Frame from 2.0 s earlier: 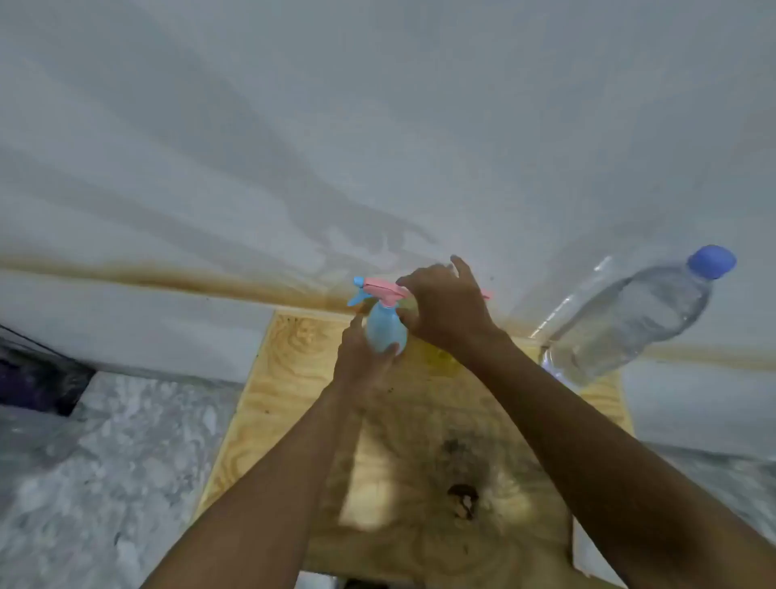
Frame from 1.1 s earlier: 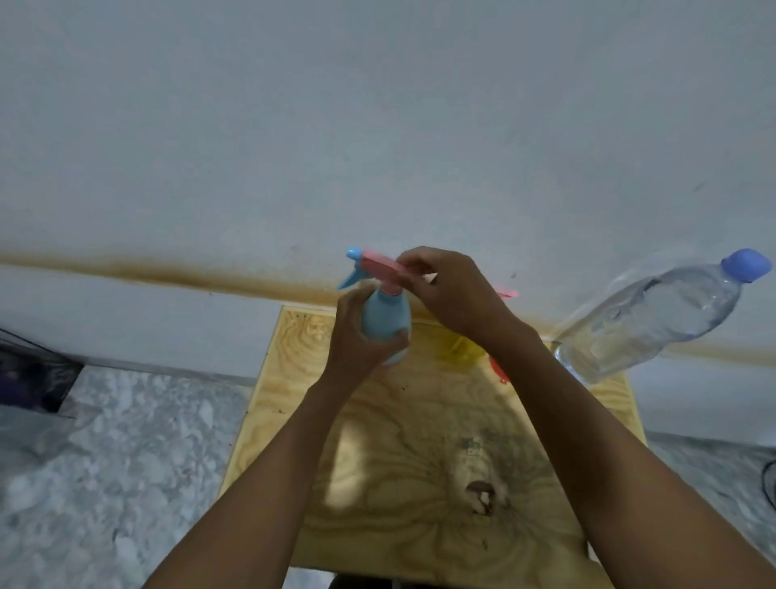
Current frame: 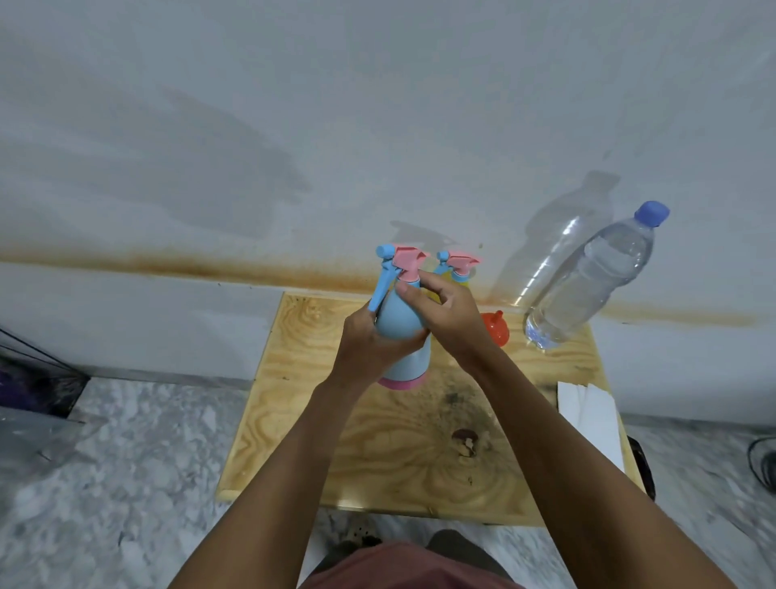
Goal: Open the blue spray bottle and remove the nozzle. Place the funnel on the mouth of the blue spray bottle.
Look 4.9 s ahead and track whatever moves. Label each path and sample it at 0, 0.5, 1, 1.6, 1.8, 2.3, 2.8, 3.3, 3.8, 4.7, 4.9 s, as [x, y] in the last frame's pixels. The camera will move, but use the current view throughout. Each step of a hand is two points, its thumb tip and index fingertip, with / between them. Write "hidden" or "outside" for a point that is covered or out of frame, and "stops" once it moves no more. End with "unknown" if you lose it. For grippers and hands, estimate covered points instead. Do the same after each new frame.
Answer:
light blue spray bottle body: [403, 336] [402, 327] [403, 325] [400, 319] [397, 319] [394, 321] [396, 326] [401, 359] [397, 376] stops
pink and blue spray nozzle with tube: [404, 261] [416, 254] [423, 241] [402, 240] [398, 240] [416, 255] [428, 251] [517, 229] [463, 322] [456, 370] [455, 371]
left hand: [431, 332]/[403, 300] [431, 322]/[410, 291] [431, 317]/[407, 282] [430, 316]/[398, 279] [428, 316]/[397, 281] [429, 322]/[398, 289] [429, 327]/[400, 290] [424, 365]/[395, 328] [418, 387]/[393, 356] [421, 393]/[396, 359] [421, 394]/[397, 360]
right hand: [399, 286]/[396, 280] [395, 280]/[419, 251] [397, 274]/[428, 254] [391, 275]/[408, 261] [393, 275]/[411, 263] [395, 280]/[408, 261] [400, 271]/[409, 279] [485, 244]/[492, 239] [448, 339]/[459, 342] [453, 375]/[463, 377] [452, 384]/[458, 383]

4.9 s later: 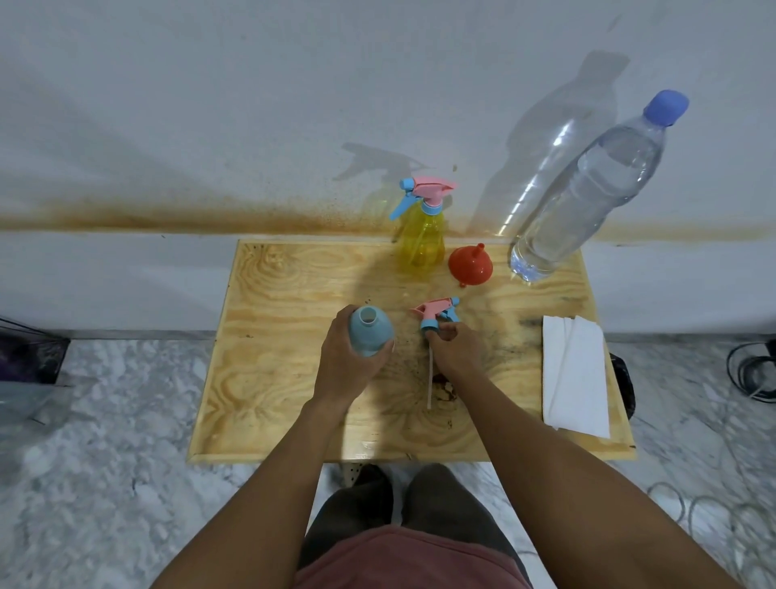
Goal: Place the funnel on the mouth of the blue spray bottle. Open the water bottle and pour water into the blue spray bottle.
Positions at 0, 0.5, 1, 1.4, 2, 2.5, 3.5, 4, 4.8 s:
red plastic funnel: [470, 265] [470, 265] [472, 261] [478, 259] [405, 264] [383, 274] [380, 292] stops
left hand: [392, 344]/[364, 309] [397, 341]/[370, 307] [401, 332]/[373, 299] [402, 330]/[373, 299] [374, 264]/[377, 257] [353, 259]/[364, 263] [354, 272]/[367, 280] [356, 267]/[362, 276] [644, 206]/[591, 153]
right hand: [429, 328]/[437, 326] [452, 295]/[464, 291] [477, 250]/[478, 238] [493, 247]/[490, 251] [436, 262]/[428, 275] [410, 249]/[407, 247] [408, 273]/[401, 274] [421, 270]/[408, 276] [677, 133]/[696, 104]

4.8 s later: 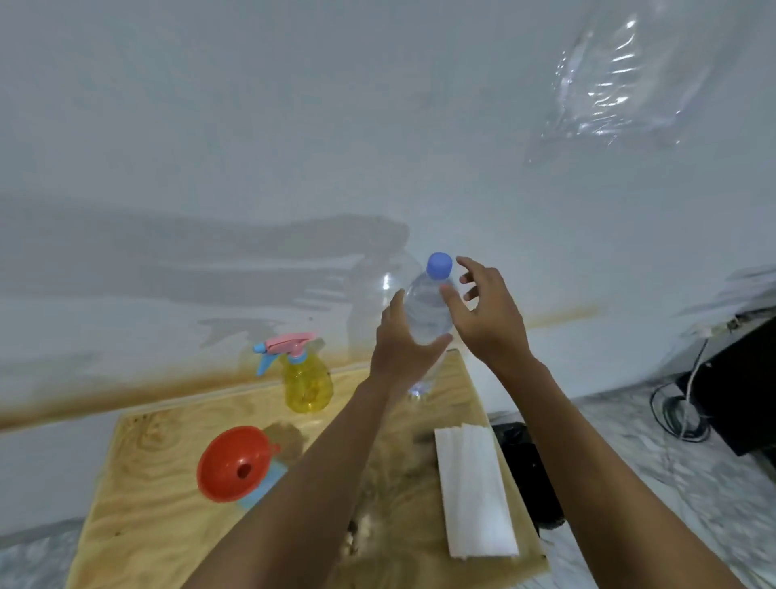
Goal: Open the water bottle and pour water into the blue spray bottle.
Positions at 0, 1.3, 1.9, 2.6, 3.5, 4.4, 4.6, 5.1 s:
large clear water bottle: [427, 322] [426, 323] [426, 321] [424, 322] [421, 328] [370, 366] [369, 363] [364, 363]
blue bottle cap: [439, 265] [447, 259] [448, 257] [447, 259] [484, 281] [414, 448] [415, 448] [417, 454]
left hand: [454, 334]/[410, 293] [464, 308]/[431, 277] [465, 309]/[429, 277] [461, 310]/[425, 279] [459, 326]/[422, 288] [411, 364]/[364, 326] [410, 363]/[361, 323] [416, 365]/[352, 321]
right hand: [446, 284]/[457, 258] [422, 266]/[433, 252] [424, 266]/[443, 259] [433, 271]/[417, 258] [472, 292]/[473, 269] [407, 457]/[403, 441] [404, 462]/[403, 438] [374, 424]/[380, 371]

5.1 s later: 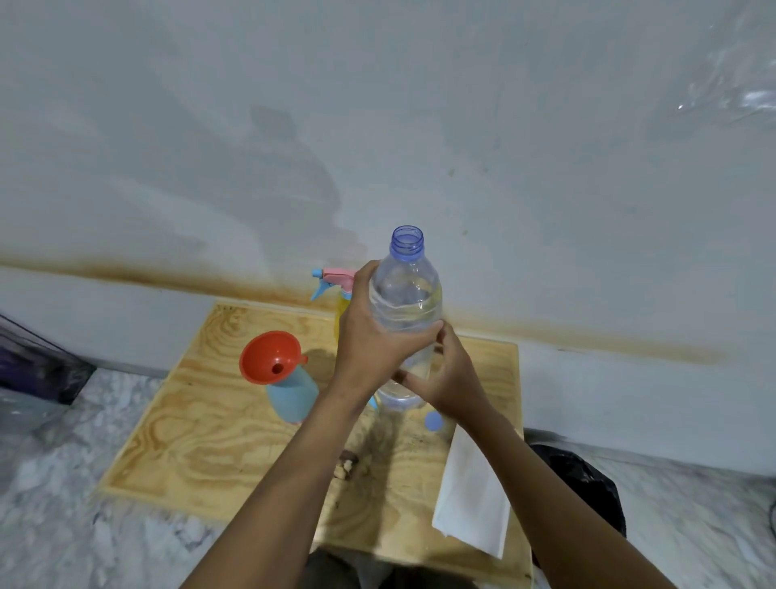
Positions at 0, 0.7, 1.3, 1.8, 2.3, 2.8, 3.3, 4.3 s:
light blue spray bottle body: [292, 393] [292, 393] [292, 393] [287, 396] [283, 398] [282, 400] [281, 399] [267, 401]
large clear water bottle: [405, 318] [376, 355] [331, 413] [334, 463] [345, 464] [345, 459] [348, 455] [349, 470]
left hand: [440, 326]/[391, 264] [418, 373]/[367, 288] [241, 377]/[217, 338] [300, 395]/[283, 366] [286, 386]/[285, 378] [287, 383]/[285, 380] [291, 386]/[285, 379] [279, 396]/[269, 371]
right hand: [389, 371]/[414, 327] [354, 364]/[367, 320] [298, 417]/[320, 349] [298, 460]/[313, 398] [321, 461]/[313, 406] [319, 452]/[313, 402] [319, 447]/[320, 404] [317, 462]/[322, 415]

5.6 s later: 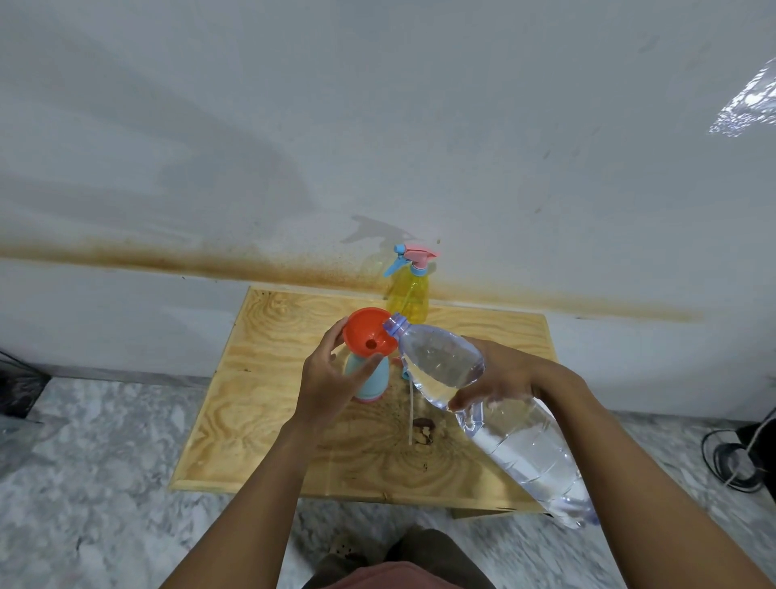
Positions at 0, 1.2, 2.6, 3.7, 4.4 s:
large clear water bottle: [485, 414] [481, 416] [478, 374] [526, 315] [514, 283]
left hand: [381, 357]/[352, 319] [382, 358]/[351, 320] [378, 362]/[362, 348] [497, 400]/[470, 348] [513, 322]/[492, 287]
right hand: [451, 407]/[435, 354] [452, 408]/[435, 361] [451, 378]/[464, 307] [497, 315]/[535, 269] [490, 294]/[520, 253]

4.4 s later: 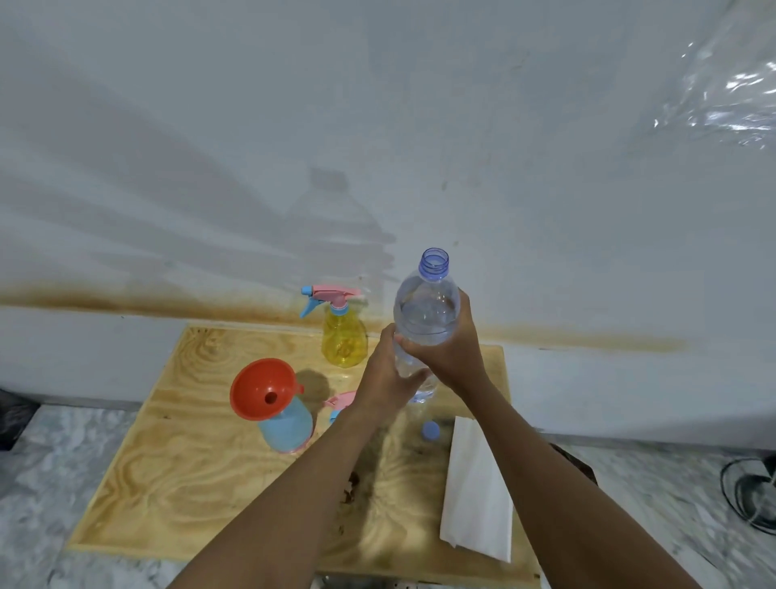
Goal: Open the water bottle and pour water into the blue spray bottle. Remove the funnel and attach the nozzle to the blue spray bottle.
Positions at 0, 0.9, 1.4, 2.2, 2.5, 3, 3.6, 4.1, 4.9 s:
red plastic funnel: [264, 389] [264, 389] [264, 389] [273, 382] [283, 382] [290, 384] [374, 427] [385, 465] [369, 461]
left hand: [433, 368]/[410, 328] [424, 386]/[400, 341] [294, 455]/[280, 476] [287, 416]/[278, 393] [287, 416]/[278, 389] [291, 419]/[279, 388] stops
right hand: [398, 341]/[434, 292] [406, 357]/[452, 319] [341, 396]/[340, 399] [304, 383]/[293, 391] [312, 384]/[298, 384] [314, 382]/[307, 382] [396, 447]/[389, 448] [408, 487]/[402, 487] [366, 447]/[386, 433]

